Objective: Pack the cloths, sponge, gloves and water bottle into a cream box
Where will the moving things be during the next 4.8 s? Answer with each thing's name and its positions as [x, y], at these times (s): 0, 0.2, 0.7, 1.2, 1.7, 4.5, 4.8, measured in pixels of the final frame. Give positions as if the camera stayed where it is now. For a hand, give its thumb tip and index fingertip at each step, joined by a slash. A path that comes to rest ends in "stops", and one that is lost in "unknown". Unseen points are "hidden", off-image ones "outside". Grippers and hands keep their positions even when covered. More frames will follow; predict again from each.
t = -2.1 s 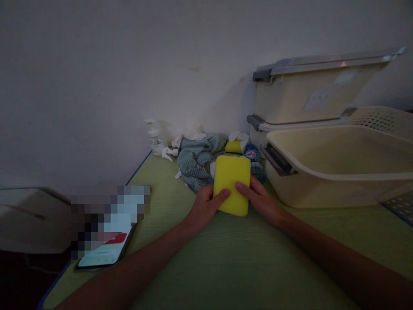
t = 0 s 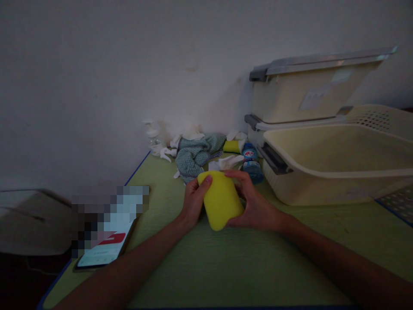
yellow sponge: [221, 200] [221, 200] [222, 196] [229, 199] [218, 196] [289, 179] [289, 178]
left hand: [214, 174]/[215, 183] [214, 174]/[214, 183] [217, 178]/[216, 185] [224, 181]/[219, 190] [204, 173]/[213, 179] unknown
right hand: [222, 223]/[225, 176] [224, 220]/[226, 178] [225, 210]/[227, 183] [229, 194]/[231, 185] [222, 201]/[225, 186] [299, 191]/[279, 172] [300, 189]/[280, 174]

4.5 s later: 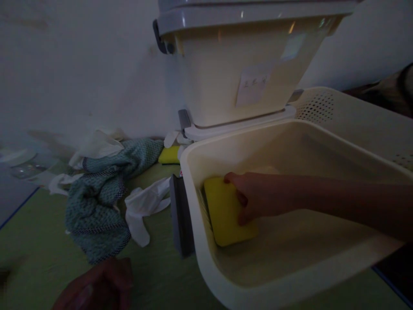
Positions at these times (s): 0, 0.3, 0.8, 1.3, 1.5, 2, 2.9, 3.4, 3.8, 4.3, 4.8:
teal knitted cloth: [106, 194] [106, 194] [106, 194] [106, 194] [106, 194] [106, 194] [95, 194] [88, 197] [53, 195] [86, 195] outside
white fabric glove: [146, 205] [146, 205] [146, 205] [146, 205] [146, 205] [146, 205] [146, 205] [142, 212] [139, 236] [127, 236] outside
right hand: [241, 223]/[224, 188] [241, 221]/[224, 192] [235, 203]/[218, 180] [247, 198]/[227, 181] [262, 209]/[236, 205] [251, 184]/[227, 189] [130, 269]/[122, 245] [134, 254]/[132, 242] [135, 263]/[137, 255] [135, 259]/[129, 261] [95, 292]/[109, 241]

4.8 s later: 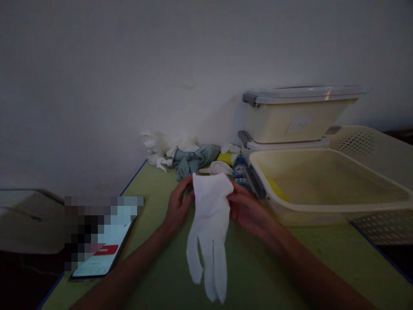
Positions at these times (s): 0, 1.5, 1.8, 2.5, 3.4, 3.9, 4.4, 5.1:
white fabric glove: [210, 226] [207, 234] stops
off-white glove: [184, 144] [189, 145] [186, 133] [206, 164] [212, 189] [194, 159] stops
white fabric glove: [221, 169] [221, 169] [221, 169] [221, 169] [221, 169] [221, 169] [225, 172] [226, 162]
left hand: [195, 188]/[197, 176] [190, 149]/[189, 143] [189, 121]/[187, 119] [200, 152]/[191, 151] [190, 172]/[181, 172] [182, 140]/[178, 130] [220, 171]/[221, 167] [217, 149]/[218, 149]
right hand: [225, 200]/[219, 188] [217, 213]/[210, 212] [217, 214]/[211, 215] [209, 212]/[211, 187] unknown

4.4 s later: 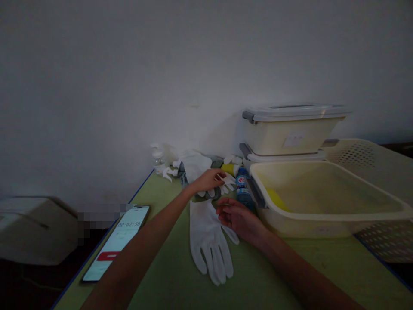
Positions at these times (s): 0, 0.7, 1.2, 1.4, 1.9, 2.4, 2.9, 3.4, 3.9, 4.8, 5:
white fabric glove: [227, 183] [228, 173] [224, 208] [222, 218] [210, 213] [193, 228] [194, 246] [198, 248] stops
left hand: [222, 181]/[224, 177] [220, 160]/[221, 161] [209, 201]/[205, 199] [202, 201]/[201, 211] [195, 202]/[188, 194] [187, 205]/[188, 192] [202, 221]/[200, 205] [207, 232]/[206, 209] unknown
right hand: [222, 209]/[221, 204] [220, 209]/[219, 202] [221, 210]/[221, 199] [219, 210]/[221, 205] [222, 203]/[220, 206] [226, 281]/[214, 266] [214, 222]/[212, 221] [216, 233]/[208, 224] [222, 229]/[209, 224] [218, 229]/[208, 222] [218, 228]/[208, 221]

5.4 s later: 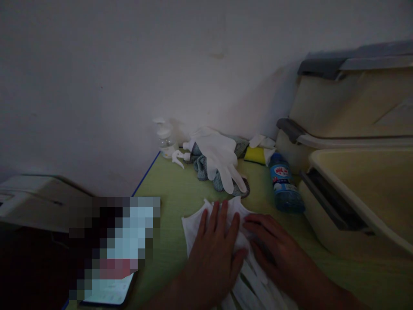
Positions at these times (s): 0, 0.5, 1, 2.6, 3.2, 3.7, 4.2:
white fabric glove: [271, 293] [271, 293] [262, 293] [253, 271] stops
white fabric glove: [244, 274] [244, 274] [253, 270] [243, 219] [273, 274] [278, 254] outside
left hand: [244, 248]/[239, 215] [243, 244]/[237, 214] [230, 240]/[240, 227] [215, 194]/[211, 192] [252, 279]/[263, 282] [244, 236]/[248, 240] [265, 291]/outside
right hand: [257, 239]/[240, 228] [254, 240]/[239, 231] [280, 250]/[256, 237] outside/[257, 307] outside/[253, 288] outside/[255, 278] outside/[277, 297]

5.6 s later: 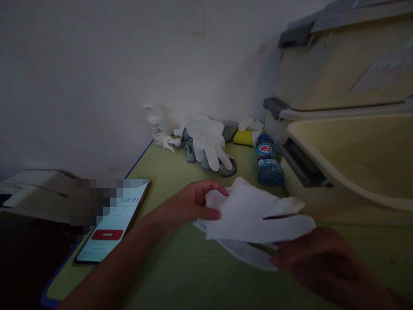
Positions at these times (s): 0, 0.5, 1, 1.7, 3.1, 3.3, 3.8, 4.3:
white fabric glove: [250, 215] [248, 201] [248, 226] [245, 220] [244, 225] stops
left hand: [224, 218]/[225, 196] [216, 192]/[210, 172] [219, 204]/[221, 192] [223, 209]/[221, 198] [220, 223]/[223, 204] [220, 222]/[222, 204] [218, 228]/[227, 192] [216, 229]/[223, 178]
right hand: [290, 263]/[272, 260] [323, 238]/[312, 235] [282, 241]/[276, 260] [281, 227]/[259, 205] [282, 268]/[275, 280] [283, 265]/[283, 284] [277, 278]/[274, 294] [282, 276]/[279, 296]

